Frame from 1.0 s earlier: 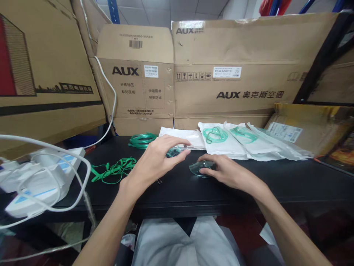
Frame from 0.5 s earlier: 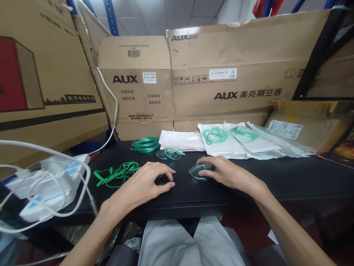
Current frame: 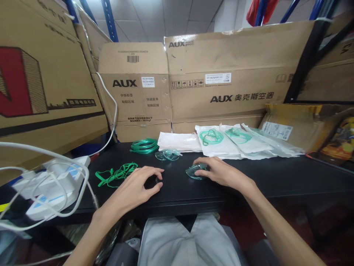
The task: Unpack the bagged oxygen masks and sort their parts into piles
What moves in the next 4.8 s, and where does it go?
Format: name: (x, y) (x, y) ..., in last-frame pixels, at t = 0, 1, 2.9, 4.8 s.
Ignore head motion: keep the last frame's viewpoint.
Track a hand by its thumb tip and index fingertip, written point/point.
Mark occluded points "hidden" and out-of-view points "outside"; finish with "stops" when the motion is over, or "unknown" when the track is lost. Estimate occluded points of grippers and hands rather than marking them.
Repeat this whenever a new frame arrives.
clear green oxygen mask: (196, 171) (177, 152) (176, 153) hidden
white and clear packaging bag: (274, 140) (274, 140) (267, 142) (237, 159)
coiled green oxygen tubing: hidden hidden (267, 139) (237, 156)
left hand: (161, 184)/(160, 181) (168, 154)/(169, 149) unknown
right hand: (197, 172)/(193, 165) (175, 152)/(175, 148) (285, 146)/(286, 153) (253, 145)/(251, 151)

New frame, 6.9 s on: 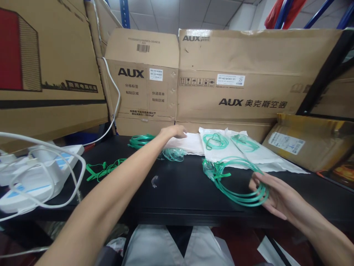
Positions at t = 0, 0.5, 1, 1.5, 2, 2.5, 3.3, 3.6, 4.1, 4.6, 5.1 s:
coiled green oxygen tubing: (241, 181) (222, 184) (220, 187) (223, 185) (223, 183) (222, 182) (226, 182) (224, 182) (223, 182) (229, 184) (238, 198)
clear green oxygen mask: (210, 169) (190, 178) (192, 178) (195, 185) (205, 183) (202, 202) (204, 197) (196, 189) (187, 176) (184, 180) (182, 180)
green elastic strap: (220, 172) (203, 179) (203, 177) (207, 177) (214, 180) (214, 205) (210, 205) (204, 202) (194, 182) stops
left hand: (188, 138)/(186, 135) (173, 144)/(171, 142) (196, 165)/(196, 162) (199, 178)/(200, 174) (203, 168)/(207, 172) (216, 197)/(208, 203) (210, 193)/(206, 199) (200, 189)/(195, 195) (193, 170)/(190, 174) (186, 163)/(187, 167) (212, 173)/(212, 182)
right hand: (256, 175)/(254, 186) (234, 174)/(229, 174) (212, 181)/(219, 189) (212, 196)/(208, 194) (213, 196)/(217, 198) (216, 194)/(216, 197) (216, 193)/(215, 197) (218, 189)/(220, 203) (217, 185)/(216, 181) (222, 195)/(219, 184) (248, 222)/(241, 208)

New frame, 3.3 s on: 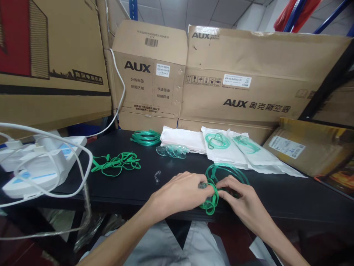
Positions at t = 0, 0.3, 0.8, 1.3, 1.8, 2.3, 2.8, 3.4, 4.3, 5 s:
coiled green oxygen tubing: (227, 180) (226, 180) (225, 180) (230, 183) (238, 196) (249, 228) (235, 197) (147, 134) stops
clear green oxygen mask: (206, 194) (199, 185) (189, 173) (187, 177) (185, 176) (182, 175) (182, 175) (182, 175) (200, 171) (205, 162)
green elastic strap: (211, 201) (205, 198) (196, 178) (196, 177) (194, 177) (192, 177) (192, 177) (192, 177) (200, 194) (202, 195)
left hand: (213, 190)/(208, 195) (204, 185)/(199, 190) (197, 167)/(193, 171) (190, 160)/(190, 164) (218, 169)/(217, 179) (248, 253)/(248, 260) (226, 186)/(226, 198) (144, 121)/(142, 126) (196, 162)/(203, 163) (207, 175)/(200, 166)
right hand: (217, 190)/(217, 194) (220, 186)/(221, 199) (219, 183)/(218, 179) (223, 192)/(221, 182) (247, 219)/(241, 205) unknown

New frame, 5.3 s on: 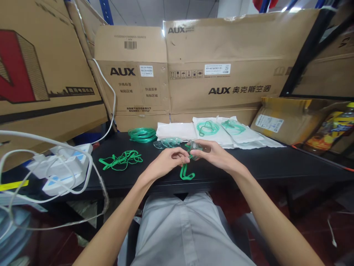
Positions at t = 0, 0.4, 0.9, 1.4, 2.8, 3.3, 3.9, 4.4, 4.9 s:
clear green oxygen mask: (194, 149) (201, 147) (203, 148) (194, 151) (200, 147) (186, 149) (184, 149) (188, 146) (188, 146)
green elastic strap: (186, 171) (189, 168) (191, 165) (199, 174) (124, 155) stops
small metal nose clip: (191, 144) (198, 143) (196, 145) (194, 147) (195, 145) (183, 146) (183, 147) (188, 141) (186, 141)
left hand: (191, 160)/(189, 159) (189, 159)/(186, 162) (189, 148)/(189, 149) (189, 155)/(191, 157) (161, 140)/(162, 142) (182, 144)/(184, 151) (183, 148)/(187, 148) (187, 143)/(186, 144) (188, 144)/(189, 146)
right hand: (191, 153)/(186, 149) (198, 150)/(195, 148) (202, 151)/(195, 140) (192, 155)/(184, 145) (194, 151)/(191, 139) (186, 148)/(183, 144) (185, 147)/(182, 143) (190, 142)/(187, 137) (188, 144)/(186, 137)

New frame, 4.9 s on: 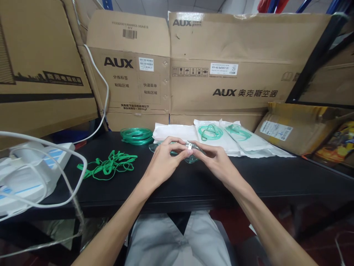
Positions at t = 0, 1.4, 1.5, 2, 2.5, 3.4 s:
clear green oxygen mask: (190, 153) (194, 159) (194, 158) (193, 161) (194, 159) (174, 145)
small metal nose clip: (189, 146) (184, 156) (183, 155) (159, 173) (152, 175) (152, 175)
left hand: (192, 150)/(192, 153) (189, 161)/(189, 152) (188, 160)/(189, 152) (166, 178)/(166, 170) (163, 161)/(163, 152) (172, 146)/(173, 139)
right hand: (192, 150)/(189, 142) (193, 162)/(189, 155) (193, 161)/(191, 155) (192, 163)/(191, 157) (193, 162)/(192, 154) (182, 147)/(177, 139)

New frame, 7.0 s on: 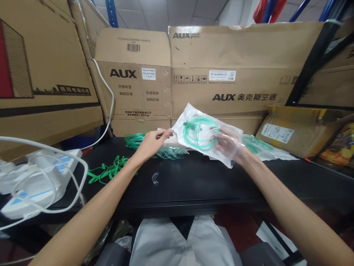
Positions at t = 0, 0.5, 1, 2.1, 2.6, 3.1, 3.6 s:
white and clear packaging bag: (206, 134) (186, 124) hidden (181, 138) (180, 137) (178, 135) (177, 133)
oxygen mask with green tubing and strap: (201, 133) (206, 129) (229, 121) (236, 112) (234, 113) (231, 114) (224, 126)
left hand: (172, 131)/(173, 136) (162, 120)/(162, 121) unknown
right hand: (214, 135)/(215, 129) (222, 131)/(221, 127) (245, 122)/(249, 120) (252, 118)/(255, 115) (250, 117)/(254, 112) (248, 118)/(252, 110) (248, 123)/(251, 116)

